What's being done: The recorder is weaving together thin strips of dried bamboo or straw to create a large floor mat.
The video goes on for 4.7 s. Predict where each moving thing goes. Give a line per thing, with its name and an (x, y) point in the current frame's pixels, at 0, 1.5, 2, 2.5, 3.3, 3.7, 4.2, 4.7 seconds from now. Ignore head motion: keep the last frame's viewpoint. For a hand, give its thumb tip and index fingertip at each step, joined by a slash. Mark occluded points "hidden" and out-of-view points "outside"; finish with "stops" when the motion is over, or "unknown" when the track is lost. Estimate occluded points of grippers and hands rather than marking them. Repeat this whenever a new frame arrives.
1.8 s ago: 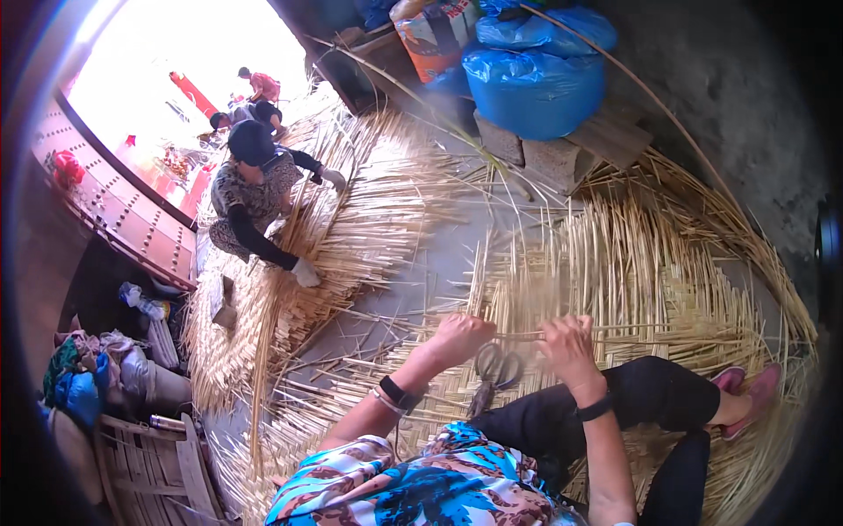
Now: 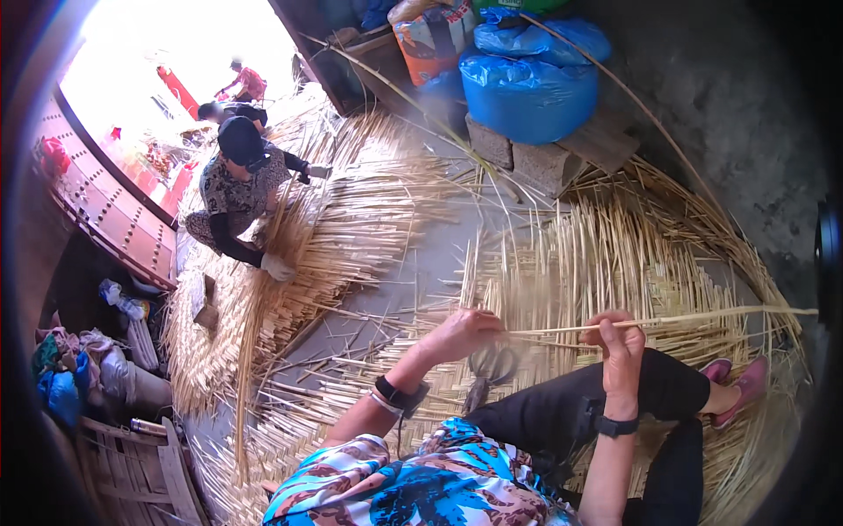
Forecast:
long thin straw strip: (652, 321) (553, 339) (576, 316) stops
left hand: (501, 337)/(501, 333) (570, 342)/(562, 341) (561, 280)/(556, 279) (557, 298)/(554, 294) (560, 341)/(556, 337) (557, 336)/(548, 329) (575, 310)/(570, 313) (589, 294)/(587, 304)
right hand: (611, 317)/(606, 318) (621, 329)/(610, 339) (613, 288)/(617, 276) (598, 260)/(598, 267) (617, 265)/(615, 275) (624, 276)/(622, 285) (619, 284)/(616, 291) (611, 293)/(609, 302)

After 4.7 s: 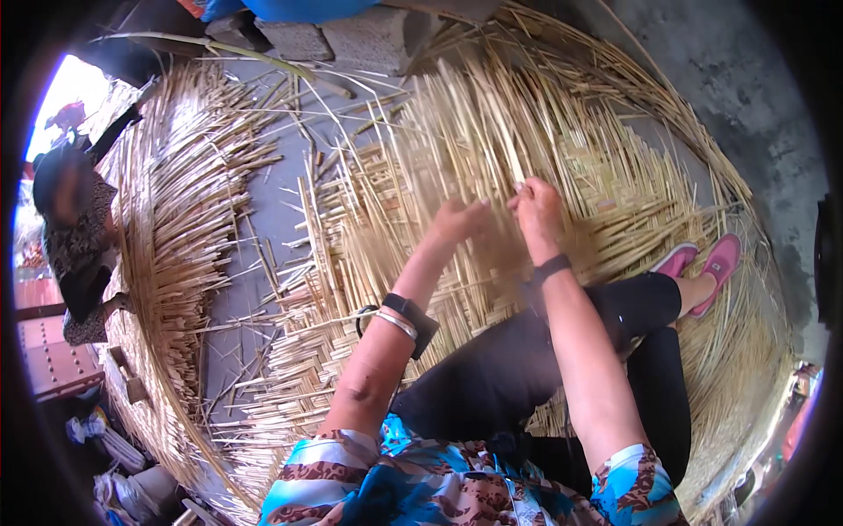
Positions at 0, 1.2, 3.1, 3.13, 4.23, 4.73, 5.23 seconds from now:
left hand: (487, 200)/(487, 210) (471, 176)/(487, 188) (361, 293)/(370, 281) (357, 292)/(368, 281) (426, 228)/(418, 225) (423, 233)/(424, 218) (374, 257)/(364, 239)
right hand: (518, 185)/(518, 198) (534, 171)/(529, 178) (446, 237)/(437, 239) (448, 242)/(441, 246) (457, 236)/(463, 233) (456, 240)/(466, 238) (449, 243)/(442, 237)

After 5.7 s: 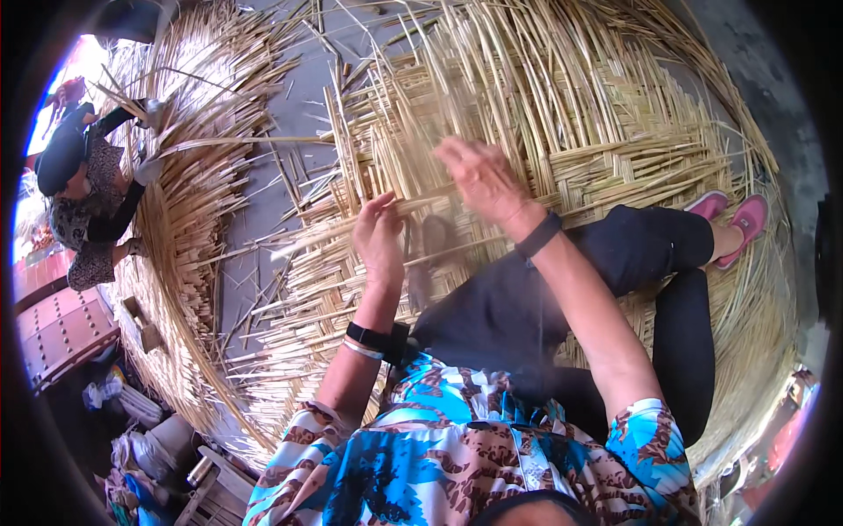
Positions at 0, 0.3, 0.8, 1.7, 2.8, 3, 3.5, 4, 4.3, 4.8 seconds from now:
left hand: (385, 206)/(386, 193) (385, 199)/(397, 193) (391, 162)/(374, 154) (390, 186)/(395, 189) (387, 174)/(377, 180) (385, 176)/(373, 180) (398, 172)/(399, 166) (412, 164)/(413, 161) (424, 186)/(420, 159) (358, 226)/(357, 213)
right hand: (461, 169)/(446, 156) (442, 191)/(441, 191) (446, 174)/(450, 180) (440, 183)/(445, 185) (445, 180)/(452, 176) (446, 177)/(452, 175) (444, 173)/(452, 173) (447, 170)/(458, 173) (443, 173)/(446, 173) (443, 186)/(432, 178)

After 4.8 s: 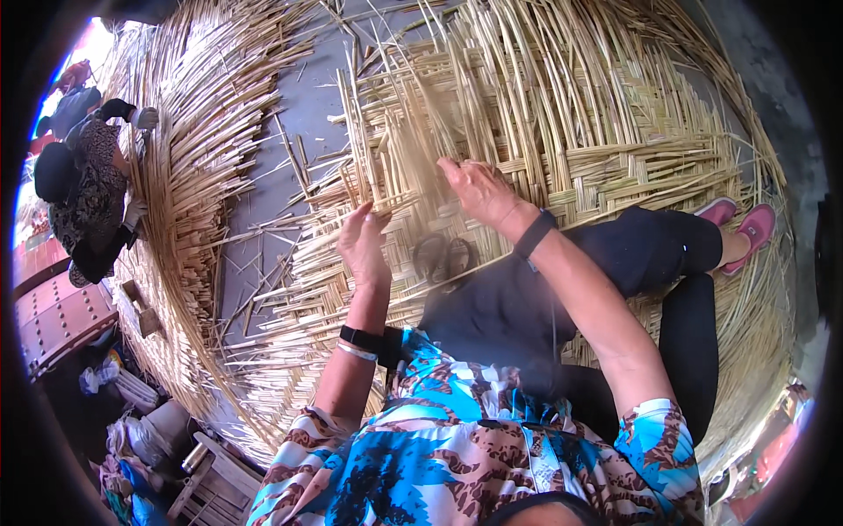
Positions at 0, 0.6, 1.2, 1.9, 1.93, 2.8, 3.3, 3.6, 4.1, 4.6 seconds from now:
left hand: (369, 213)/(368, 200) (337, 235)/(338, 221) (351, 197)/(350, 190) (358, 179)/(356, 171) (361, 180)/(360, 176) (368, 210)/(368, 196) (331, 218)/(328, 208) (322, 202)/(322, 200) (323, 155)/(326, 158) (313, 214)/(320, 225)
right hand: (458, 176)/(448, 167) (392, 205)/(386, 194) (398, 196)/(408, 195) (404, 197)/(415, 198) (404, 197)/(415, 198) (395, 188)/(399, 197) (413, 185)/(398, 173) (467, 169)/(453, 155) (603, 171)/(558, 135) (626, 201)/(614, 159)

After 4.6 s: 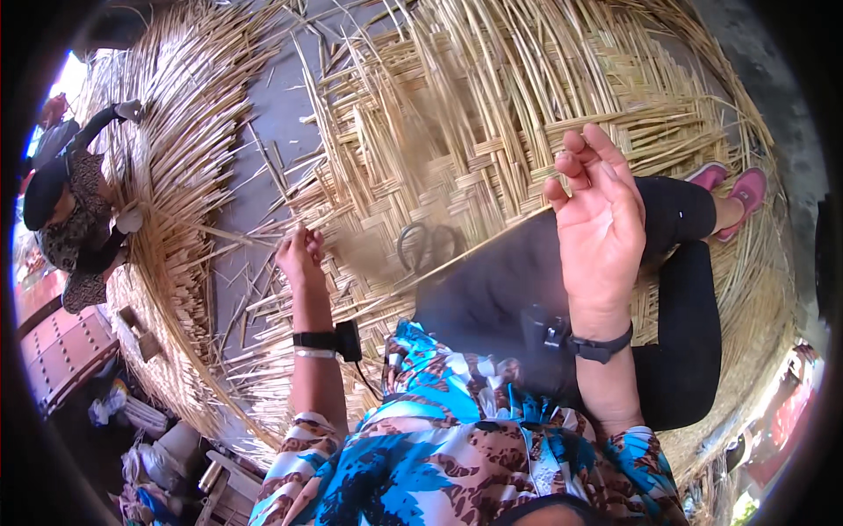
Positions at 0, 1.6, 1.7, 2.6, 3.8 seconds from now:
long pale split straw strip: hidden hidden hidden (644, 123) (814, 199)
left hand: (295, 218)/(303, 228) (494, 147)/(489, 141) (508, 146)/(503, 139) (598, 126)/(590, 126) (657, 171)/(653, 156)
right hand: (610, 166)/(592, 124) (749, 332)/(763, 310) (750, 330)/(762, 309) (692, 103)/(674, 108) (716, 168)/(706, 164)

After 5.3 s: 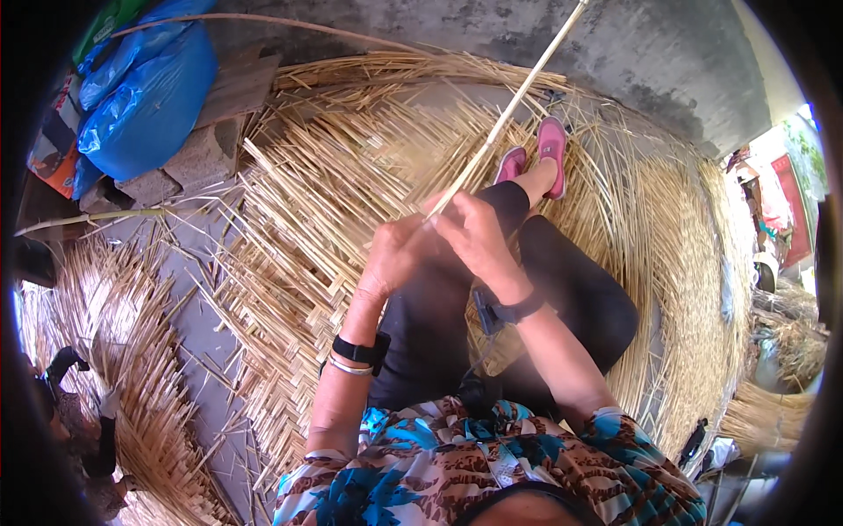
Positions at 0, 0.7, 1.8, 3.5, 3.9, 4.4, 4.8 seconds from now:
long pale split straw strip: (507, 116) (545, 132) (574, 138) (346, 143) (269, 170) (369, 125) (433, 131)
left hand: (431, 221)/(433, 240) (436, 234)/(435, 253) (432, 252)/(429, 270) (361, 224)/(365, 226) (333, 232)/(341, 230) (379, 213)/(378, 203) (379, 244)/(380, 227)
right hand: (439, 216)/(434, 204) (509, 170)/(491, 168) (570, 146)/(561, 144) (363, 201)/(368, 195) (364, 197)/(368, 192) (384, 176)/(380, 175) (421, 181)/(417, 181)

